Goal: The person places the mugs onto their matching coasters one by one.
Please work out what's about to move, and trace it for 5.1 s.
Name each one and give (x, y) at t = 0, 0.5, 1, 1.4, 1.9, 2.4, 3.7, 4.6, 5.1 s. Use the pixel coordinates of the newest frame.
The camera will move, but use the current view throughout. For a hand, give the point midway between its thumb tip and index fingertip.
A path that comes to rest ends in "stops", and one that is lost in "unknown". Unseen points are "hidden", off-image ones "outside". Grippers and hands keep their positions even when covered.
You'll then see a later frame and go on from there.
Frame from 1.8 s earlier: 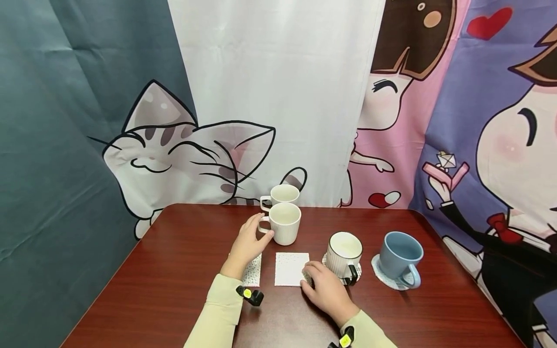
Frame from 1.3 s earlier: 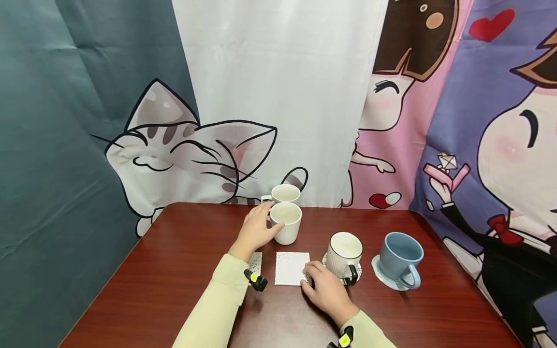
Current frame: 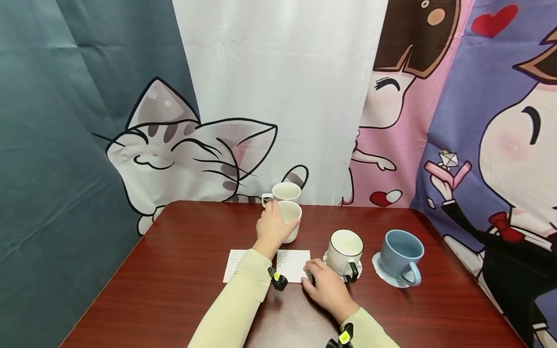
left hand: (287, 211) (287, 212) (286, 211) (287, 211) (288, 213) (290, 212) (297, 236) (295, 233) (291, 236)

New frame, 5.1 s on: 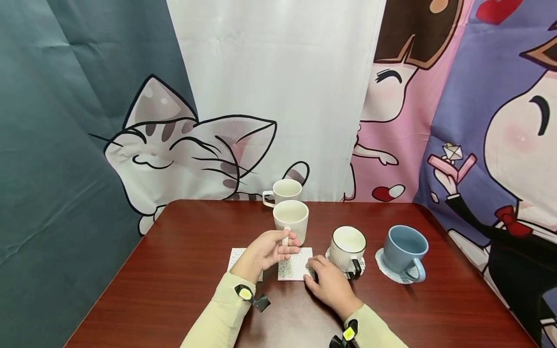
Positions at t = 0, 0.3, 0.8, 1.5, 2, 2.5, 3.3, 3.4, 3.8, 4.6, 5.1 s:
white mug: (291, 221) (291, 228) (292, 238) (294, 246) stops
left hand: (292, 234) (289, 242) (282, 254) (282, 264) (285, 268) (266, 233) (276, 240) (277, 241) stops
right hand: (305, 274) (305, 274) (305, 274) (305, 275) (308, 278) (306, 264) (302, 262) (302, 261) (303, 259) stops

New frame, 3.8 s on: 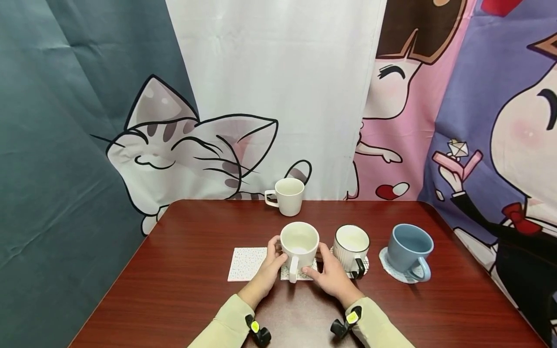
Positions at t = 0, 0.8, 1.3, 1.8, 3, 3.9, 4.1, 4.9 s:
left hand: (284, 247) (283, 241) (283, 243) (282, 241) (276, 189) (278, 188) (282, 191) (289, 193)

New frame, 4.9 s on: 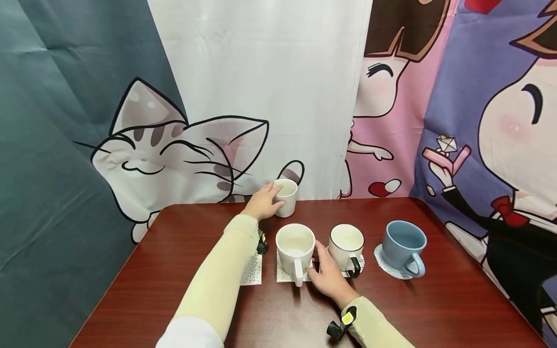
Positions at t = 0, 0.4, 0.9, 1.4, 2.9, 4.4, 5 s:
white mug: (284, 198) (284, 198) (284, 198) (284, 197) (276, 208) (263, 222) (261, 221)

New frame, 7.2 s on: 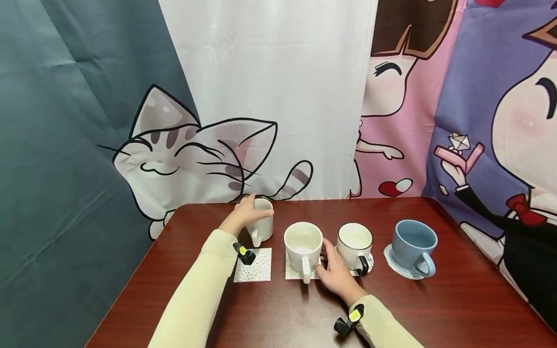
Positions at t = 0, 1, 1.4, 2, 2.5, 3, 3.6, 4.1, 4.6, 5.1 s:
white mug: (259, 220) (257, 219) (257, 218) (252, 216) (248, 211) (245, 210) (246, 215) (249, 229) (253, 236) (249, 239)
left hand: (262, 203) (262, 231) (262, 231) (252, 228) (248, 224) (246, 224) (246, 230) (247, 246) (242, 255) (234, 259)
right hand: (318, 254) (318, 254) (318, 252) (314, 244) (287, 252) (253, 279) (258, 287) stops

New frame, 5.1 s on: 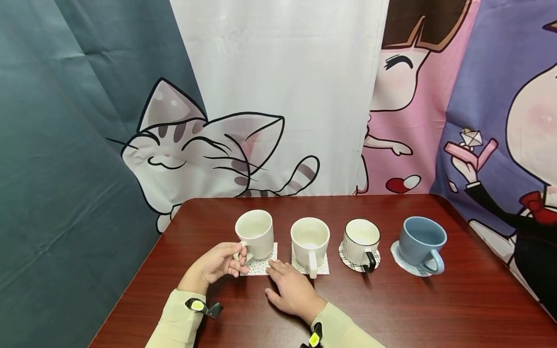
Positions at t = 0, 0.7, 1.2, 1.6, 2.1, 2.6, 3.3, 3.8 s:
left hand: (242, 254) (240, 256) (235, 248) (233, 224) (238, 230) stops

